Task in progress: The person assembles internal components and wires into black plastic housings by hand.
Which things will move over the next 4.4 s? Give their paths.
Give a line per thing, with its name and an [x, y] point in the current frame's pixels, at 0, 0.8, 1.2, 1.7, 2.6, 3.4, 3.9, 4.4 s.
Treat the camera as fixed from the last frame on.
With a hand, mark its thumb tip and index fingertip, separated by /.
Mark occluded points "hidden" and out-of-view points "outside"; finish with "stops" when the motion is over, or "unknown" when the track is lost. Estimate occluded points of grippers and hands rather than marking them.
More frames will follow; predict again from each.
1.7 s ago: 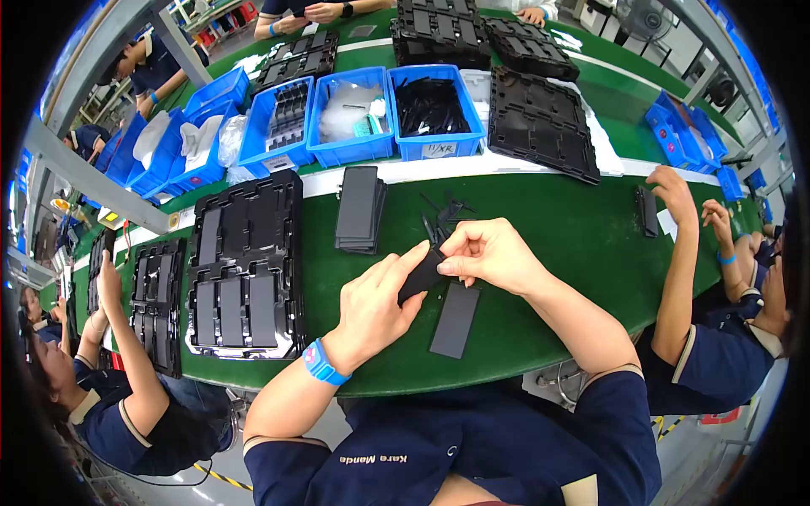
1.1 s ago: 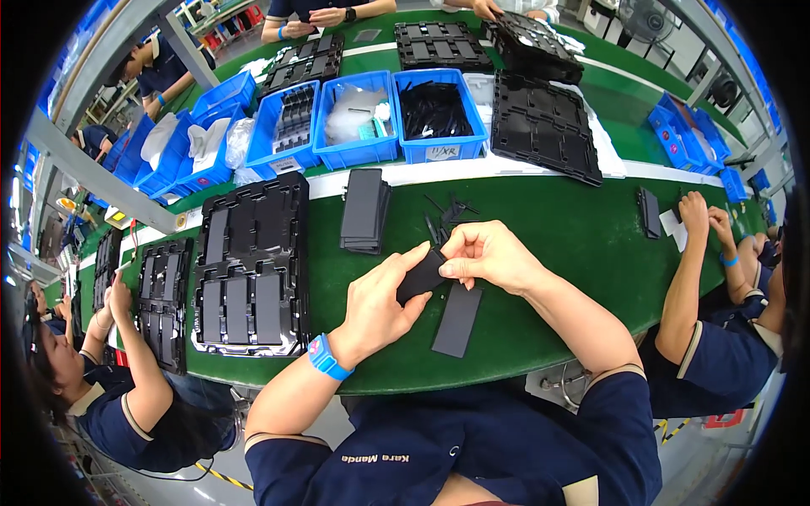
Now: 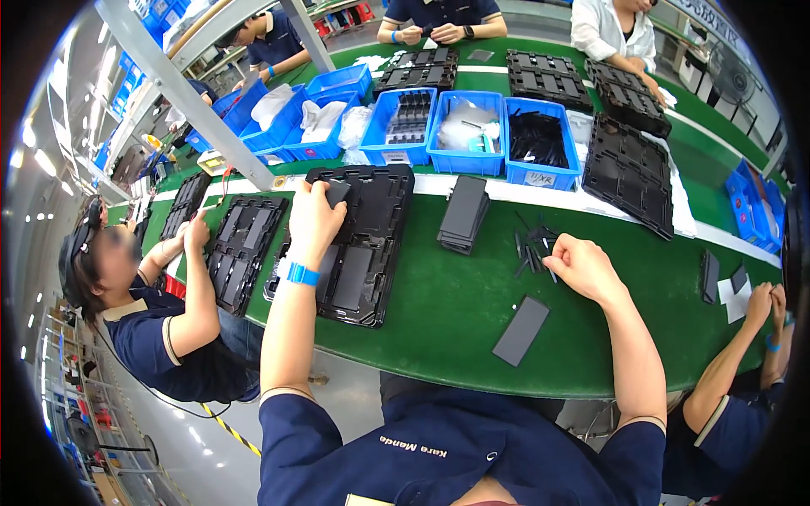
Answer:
flat black rectangular panel: [520, 330] [520, 330] [526, 325] [538, 323] [515, 271] [517, 278] [511, 265] [520, 271]
left hand: [341, 204]/[325, 186] [428, 236]/[421, 203] [519, 360]/[535, 307] [519, 353]/[548, 303] [503, 297]/[514, 238] [502, 298]/[523, 250] [508, 294]/[509, 232] [503, 296]/[519, 242]
right hand: [547, 262]/[561, 263] [551, 255]/[563, 256] [553, 261]/[557, 249] [549, 247]/[550, 237] [531, 261]/[530, 256] [528, 276]/[527, 267] [556, 231]/[538, 242] [534, 252]/[527, 264]

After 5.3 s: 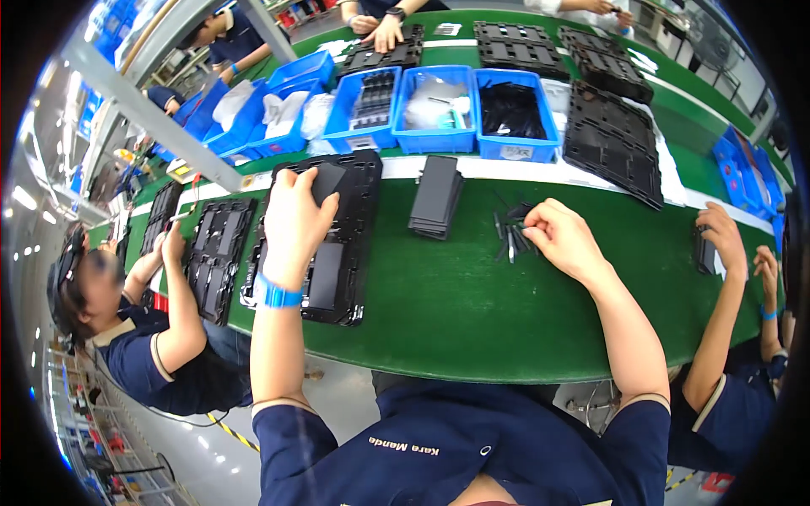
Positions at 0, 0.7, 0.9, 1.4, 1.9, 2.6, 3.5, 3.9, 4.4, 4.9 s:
black molded plastic tray: [613, 142] [613, 142] [613, 142] [613, 142] [608, 136] [465, 141] [319, 232] [318, 232] [309, 237] [309, 237]
small stack of black panels: [704, 250] [704, 250] [704, 250] [704, 250] [704, 250] [704, 250] [704, 250] [704, 250] [703, 247] [687, 250]
left hand: [331, 198]/[311, 170] [352, 214]/[333, 198] [387, 225]/[370, 201] [499, 297]/[500, 286] [495, 293]/[499, 284] [405, 223]/[358, 168] [262, 246]/[259, 222] [261, 242]/[253, 216] [467, 326]/[488, 303] [501, 325]/[512, 319]
right hand: [528, 233]/[534, 227] [532, 230]/[533, 223] [539, 228]/[535, 218] [607, 176]/[610, 172] [631, 186]/[631, 172] [546, 226]/[545, 208] [632, 181]/[629, 169] [698, 229]/[699, 232] [713, 233]/[711, 232] [689, 244]/[690, 241]

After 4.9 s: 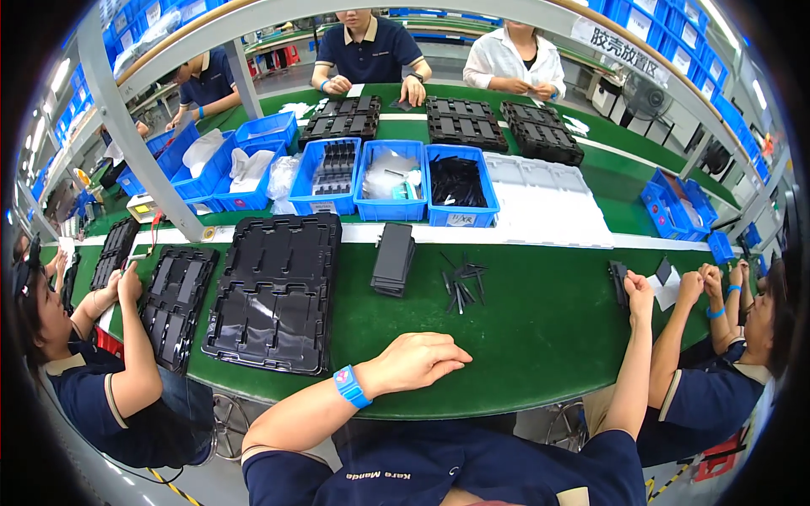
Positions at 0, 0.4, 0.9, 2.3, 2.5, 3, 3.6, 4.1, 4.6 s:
small stack of black panels: [620, 283] [557, 325] [465, 361] [449, 365] stops
flat black rectangular panel: hidden [559, 324] [463, 358] [442, 338] [435, 337] [451, 340] [463, 337] [451, 331] [451, 330]
left hand: [458, 368]/[467, 361] [469, 384]/[480, 373] [465, 370]/[460, 339] [438, 345]/[436, 302] [445, 353]/[438, 298] [438, 362]/[441, 302] [440, 346]/[452, 302] stops
right hand: [624, 280]/[624, 278] [569, 333]/[570, 328] [489, 386]/[490, 381] [715, 163]/[715, 148] [641, 172]/[639, 168] [469, 322]/[463, 315] [473, 321]/[475, 314] [463, 326]/[464, 319] [461, 328]/[461, 322]

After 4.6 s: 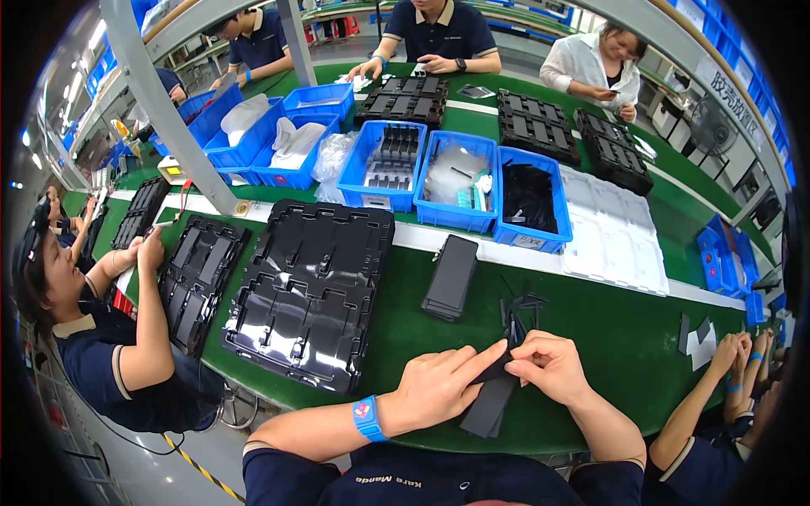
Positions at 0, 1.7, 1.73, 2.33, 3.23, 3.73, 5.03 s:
flat black rectangular panel: [497, 367] [486, 357] [486, 357] [478, 344] [283, 246] [288, 229] hidden
left hand: [476, 382]/[504, 341] [468, 377]/[490, 328] [469, 377]/[490, 328] [474, 366]/[474, 306] [301, 263]/[281, 224] [300, 241]/[281, 225] [379, 264]/[375, 240]
right hand: [507, 365]/[509, 359] [503, 345]/[496, 343] [503, 344]/[495, 343] [519, 324]/[529, 315] [530, 327]/[534, 321] stops

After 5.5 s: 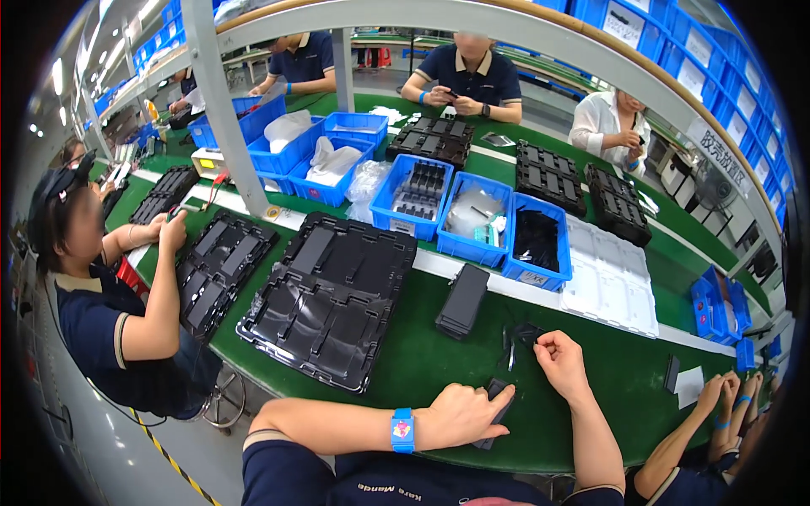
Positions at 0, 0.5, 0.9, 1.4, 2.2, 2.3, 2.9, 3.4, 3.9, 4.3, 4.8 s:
flat black rectangular panel: [496, 402] [507, 400] [504, 373] [498, 372] [489, 373] [490, 372] [415, 296] [340, 245] [347, 254] stops
left hand: [503, 434]/[513, 387] [492, 413]/[519, 370] [492, 383]/[502, 345] [482, 390]/[506, 347] [478, 389]/[505, 348] [478, 388]/[505, 347] [407, 315]/[420, 263] [349, 258]/[328, 241] [347, 262]/[343, 217] [215, 210]/[197, 186] [219, 212]/[206, 193]
right hand: [537, 346]/[540, 345] [534, 348]/[536, 341] [534, 358]/[533, 351] [517, 369]/[516, 363] [508, 367]/[506, 364] [507, 368]/[506, 364] [526, 337]/[529, 321] [533, 334]/[531, 326] [537, 333]/[538, 328] [542, 330]/[543, 328] [546, 328]/[547, 326]

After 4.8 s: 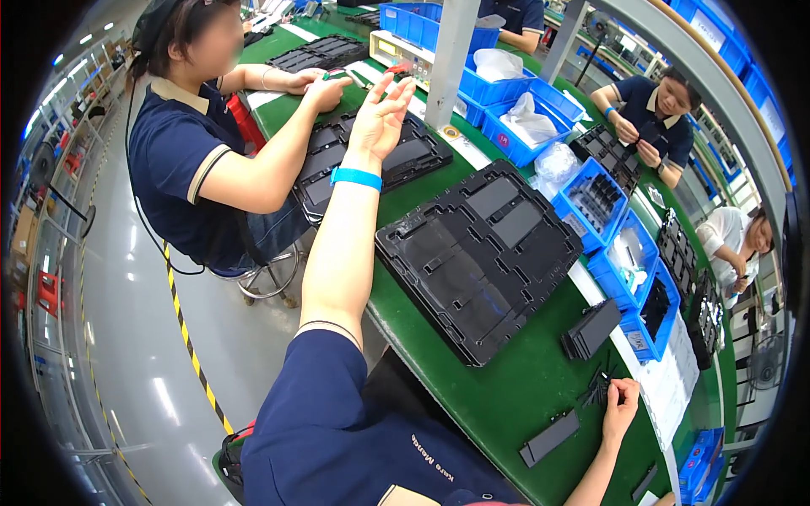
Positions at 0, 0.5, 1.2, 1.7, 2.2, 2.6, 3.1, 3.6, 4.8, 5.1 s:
left hand: [401, 102]/[390, 76] [403, 108]/[392, 82] [389, 108]/[377, 86] [386, 109]/[370, 86] [382, 109]/[363, 82] [383, 109]/[363, 82] [387, 111]/[369, 83] [393, 110]/[376, 85] [565, 397]/[580, 373] [539, 450]/[571, 417]

